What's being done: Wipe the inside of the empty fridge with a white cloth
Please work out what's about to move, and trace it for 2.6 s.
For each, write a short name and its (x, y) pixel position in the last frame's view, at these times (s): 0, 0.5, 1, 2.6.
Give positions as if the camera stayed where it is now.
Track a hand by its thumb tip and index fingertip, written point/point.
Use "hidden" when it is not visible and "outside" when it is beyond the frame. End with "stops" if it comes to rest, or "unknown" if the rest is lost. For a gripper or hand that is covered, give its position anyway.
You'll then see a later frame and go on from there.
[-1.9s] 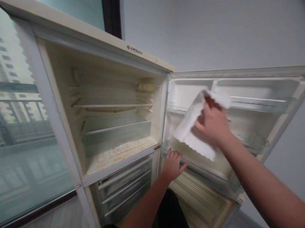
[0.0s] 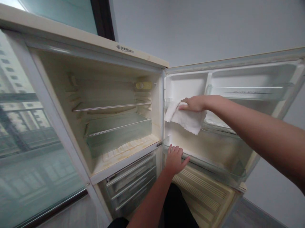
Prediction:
white cloth: (185, 117) (170, 111) (165, 112) (168, 104)
right hand: (178, 108)/(179, 104) (171, 113)/(175, 104) (166, 112)/(168, 104) (166, 103)/(165, 103)

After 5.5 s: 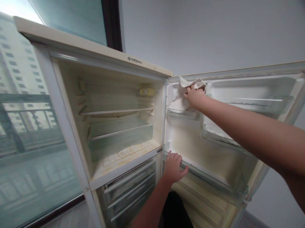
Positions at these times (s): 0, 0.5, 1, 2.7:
white cloth: (184, 94) (178, 97) (190, 89) (221, 104)
left hand: (187, 167)/(182, 164) (188, 166)/(183, 164) (187, 166)/(182, 164) (194, 160)/(190, 160)
right hand: (188, 100)/(185, 95) (181, 105)/(178, 105) (186, 96)/(186, 93) (223, 94)/(216, 102)

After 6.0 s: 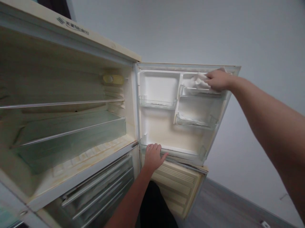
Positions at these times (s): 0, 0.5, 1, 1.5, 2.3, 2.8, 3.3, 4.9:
white cloth: (204, 80) (179, 120) (182, 127) (205, 132) (183, 133) (223, 157) (205, 120) (190, 111)
left hand: (167, 153)/(161, 151) (165, 155)/(159, 154) (165, 155)/(159, 154) (165, 155)/(159, 154) (164, 156)/(157, 155) (159, 157)/(153, 155) (159, 161)/(159, 153) (160, 161)/(159, 153)
right hand: (206, 82)/(207, 82) (180, 128)/(180, 125) (187, 130)/(182, 121) (208, 135)/(203, 121) (195, 128)/(184, 123) (238, 150)/(234, 141) (204, 123)/(194, 115) (188, 116)/(180, 113)

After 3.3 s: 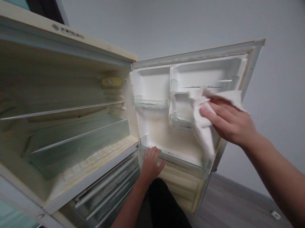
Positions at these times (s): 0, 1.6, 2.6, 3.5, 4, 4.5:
white cloth: (207, 116) (191, 106) (154, 134) (155, 123) (150, 129) (172, 133)
left hand: (163, 160)/(161, 152) (163, 160)/(162, 152) (170, 157)/(168, 149) (169, 159)/(166, 150) stops
right hand: (206, 119)/(195, 111) (189, 112)/(180, 110) (157, 132)/(152, 127) (159, 125)/(153, 115) (151, 130)/(146, 124) (177, 135)/(167, 131)

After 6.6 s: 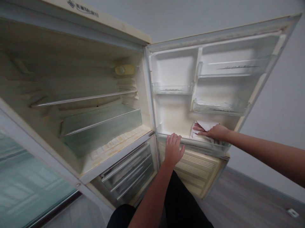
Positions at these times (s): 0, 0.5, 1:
white cloth: (202, 130) (175, 127) (161, 134)
right hand: (207, 132)/(196, 133) (177, 125)/(169, 123) (163, 132)/(162, 132)

